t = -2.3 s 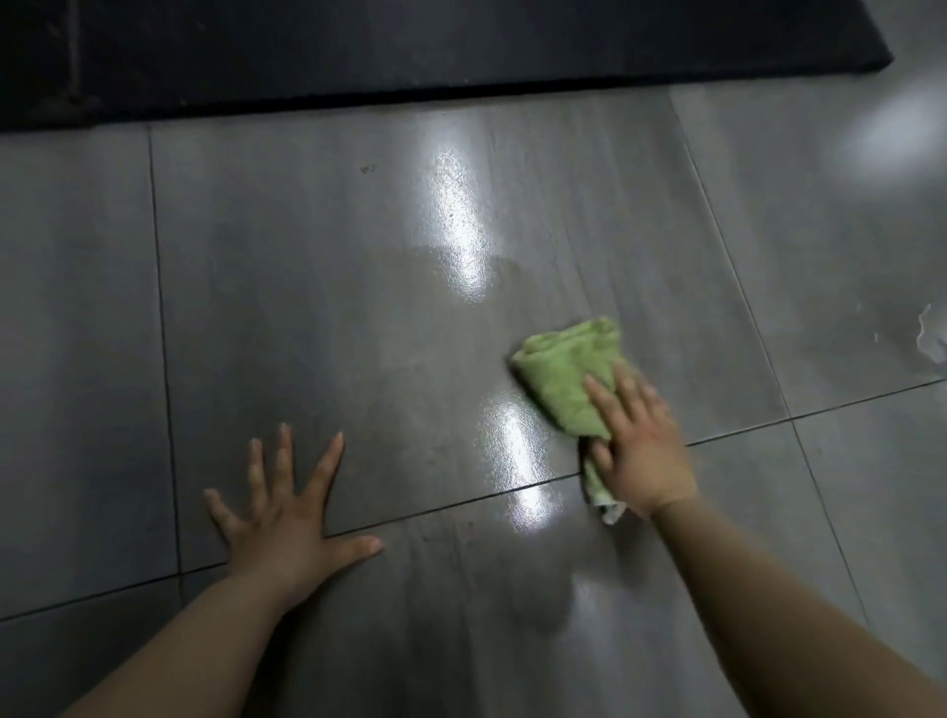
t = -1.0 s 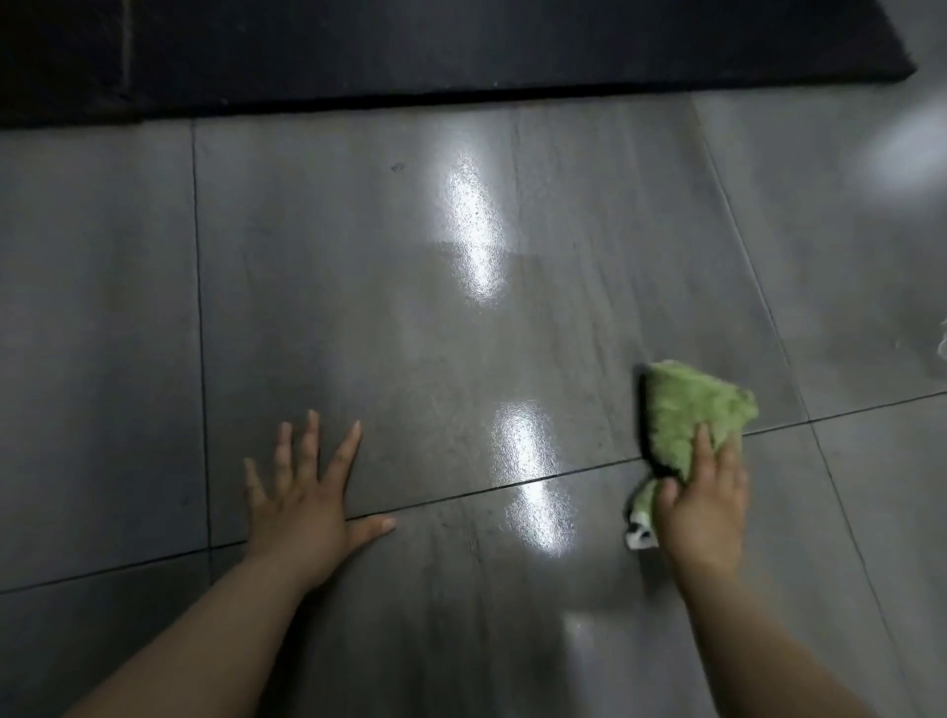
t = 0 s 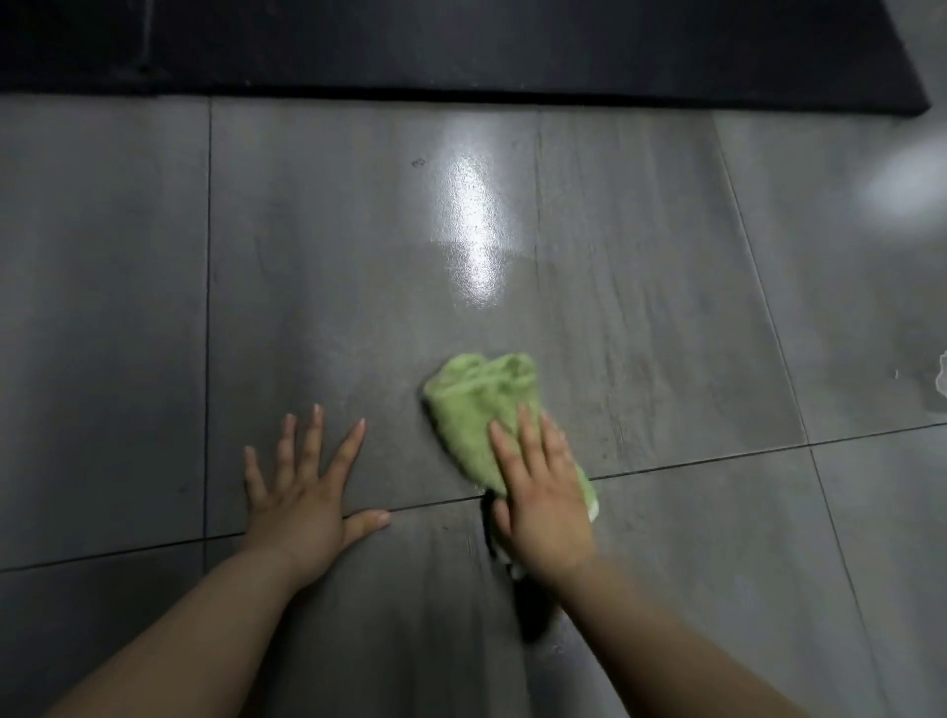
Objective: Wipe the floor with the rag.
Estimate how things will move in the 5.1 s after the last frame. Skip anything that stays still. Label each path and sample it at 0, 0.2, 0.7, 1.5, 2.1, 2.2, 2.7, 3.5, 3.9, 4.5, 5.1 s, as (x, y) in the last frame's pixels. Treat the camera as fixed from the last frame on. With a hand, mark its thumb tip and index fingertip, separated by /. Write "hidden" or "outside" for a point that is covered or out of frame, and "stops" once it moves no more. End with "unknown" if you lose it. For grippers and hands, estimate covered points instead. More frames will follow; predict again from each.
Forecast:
green rag with white trim: (493, 429) (644, 441) (512, 493) outside hidden hidden hidden outside outside outside outside
left hand: (397, 500)/(332, 409) (397, 502)/(333, 410) (377, 497)/(359, 404) (621, 581)/(620, 542) unknown
right hand: (501, 491)/(502, 419) (637, 498)/(648, 431) (531, 626)/(521, 509) outside unknown

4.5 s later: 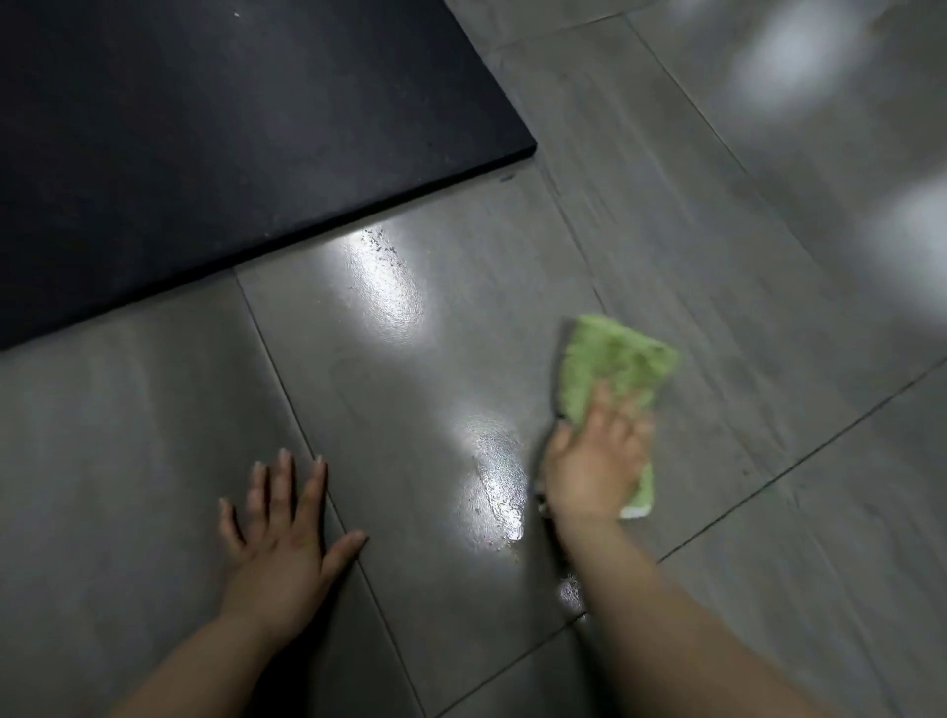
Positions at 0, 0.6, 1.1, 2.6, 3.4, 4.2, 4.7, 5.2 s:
green rag with white trim: (610, 385) (619, 365) (371, 396) (695, 488) (491, 443) (559, 380) (605, 541) (527, 541)
left hand: (356, 549)/(308, 442) (264, 479)/(211, 434) (256, 462)/(227, 473) (402, 545)/(359, 470) (386, 518)/(370, 485) (373, 519)/(359, 482) (405, 542)/(367, 465) (392, 531)/(370, 445)
right hand: (563, 417)/(594, 381) (583, 393)/(625, 352) (413, 451)/(384, 400) (649, 519)/(693, 477) (486, 516)/(490, 454) (564, 435)/(570, 378) (628, 621)/(620, 535) (559, 637)/(557, 547)

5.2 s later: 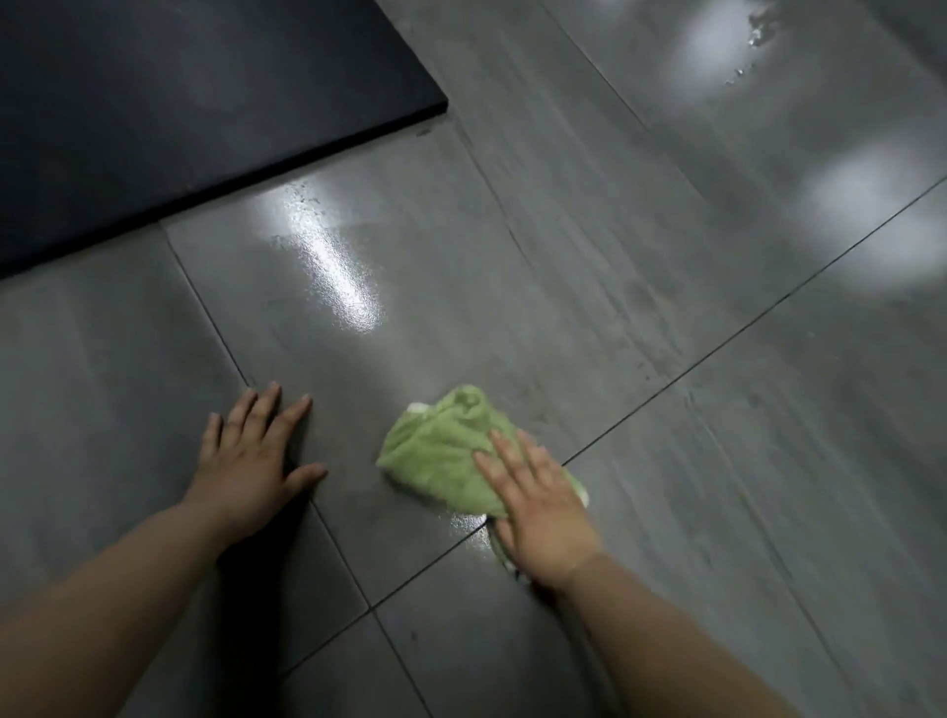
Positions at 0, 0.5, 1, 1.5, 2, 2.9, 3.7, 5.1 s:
green rag with white trim: (456, 452) (470, 419) (440, 366) (511, 333) (677, 416) hidden outside (734, 297)
left hand: (327, 450)/(302, 375) (337, 451)/(304, 398) (395, 420)/(363, 344) (397, 398)/(368, 380) (392, 422)/(366, 345) unknown
right hand: (488, 529)/(483, 454) (505, 482)/(497, 418) (444, 445)/(446, 380) (486, 386)/(499, 347) (681, 454)/(677, 412) unknown

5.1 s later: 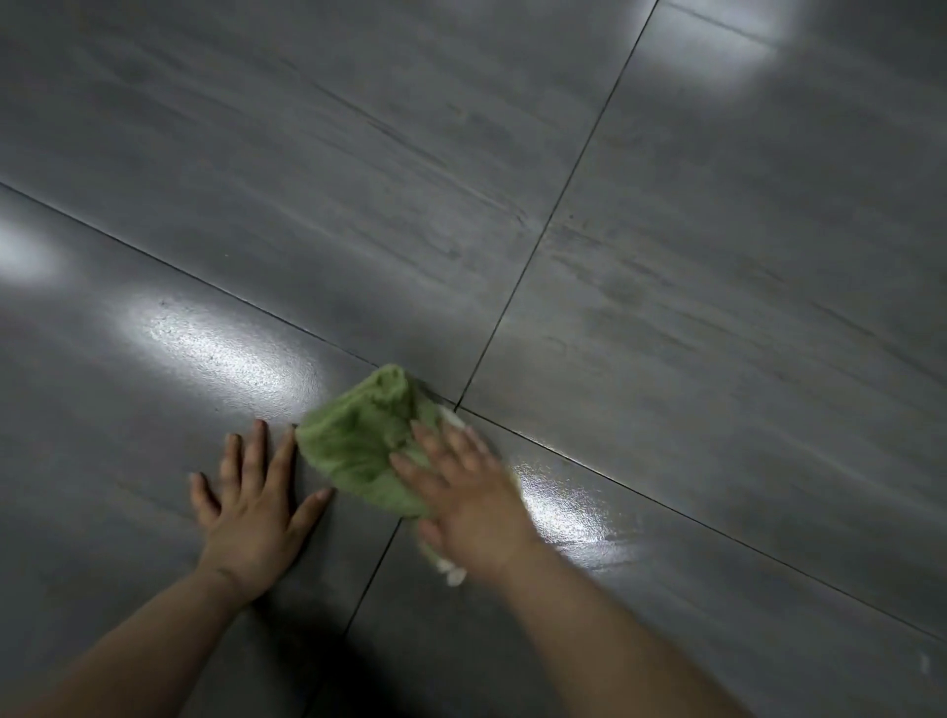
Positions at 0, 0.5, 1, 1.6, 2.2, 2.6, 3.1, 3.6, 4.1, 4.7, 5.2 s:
green rag with white trim: (385, 447) (404, 467) (657, 441) (781, 515) (930, 591) outside outside (869, 497) (898, 527) (845, 597) (802, 635)
left hand: (325, 492)/(282, 416) (334, 489)/(283, 416) (467, 474)/(430, 392) (641, 593)/(534, 453) (643, 586)/(528, 467) (756, 558)/(650, 473) (752, 561)/(697, 449) (783, 564)/(683, 449) (732, 519)/(668, 470) (729, 576)/(682, 459) (817, 569)/(840, 493)
right hand: (421, 524)/(408, 470) (427, 576)/(420, 481) (628, 509)/(641, 446) (745, 580)/(754, 521) (862, 624)/(882, 578) outside outside (863, 573)/(861, 511) (839, 556)/(864, 524) (814, 675)/(823, 610) (831, 684)/(850, 638)

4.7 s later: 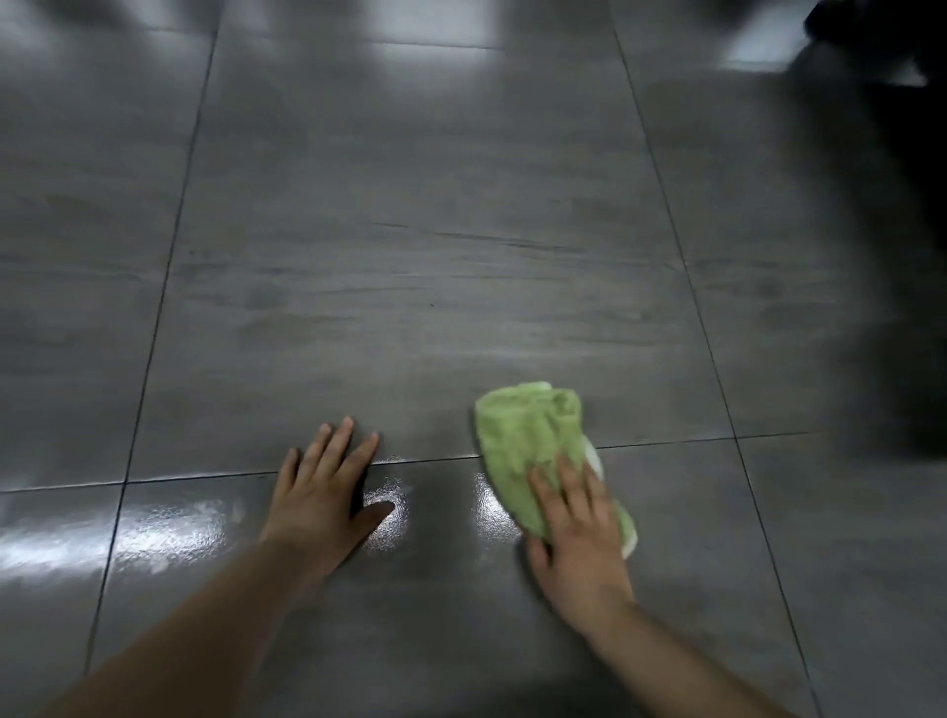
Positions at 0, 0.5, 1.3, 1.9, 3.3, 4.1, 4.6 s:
green rag with white trim: (539, 454) (507, 506) (486, 469) (449, 560) (677, 433) (463, 384) (336, 417)
left hand: (398, 498)/(372, 414) (491, 447)/(491, 375) (436, 416)/(446, 408) (368, 544)/(398, 519) (359, 518)/(304, 440) (63, 591)/(73, 545) outside
right hand: (530, 533)/(536, 474) (536, 533)/(552, 485) (563, 491)/(585, 484) (534, 567)/(525, 536) (641, 456)/(655, 416) (423, 424)/(441, 356) (284, 469)/(323, 411)

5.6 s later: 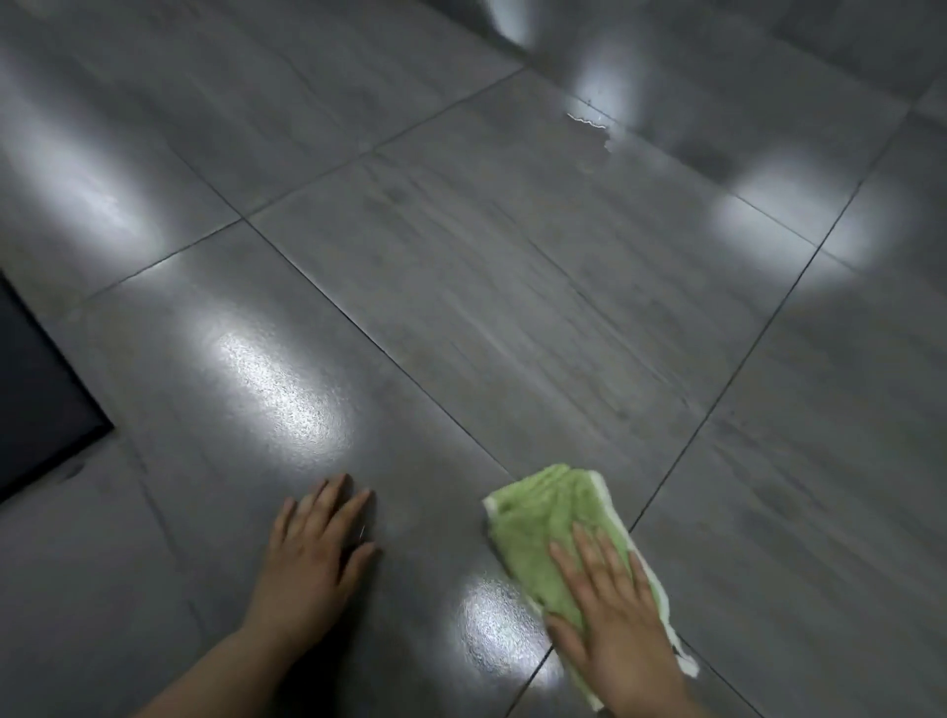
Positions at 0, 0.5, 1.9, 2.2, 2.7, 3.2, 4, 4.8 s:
green rag with white trim: (565, 551) (425, 467) (727, 688) outside outside outside outside outside
left hand: (376, 520)/(361, 498) (307, 495)/(287, 486) (683, 630)/(662, 542) outside/(694, 640) outside/(707, 658) outside (683, 701)/(657, 603) (613, 676)/(601, 591)
right hand: (536, 609)/(543, 523) (385, 525)/(406, 467) outside/(728, 686) outside outside outside outside outside

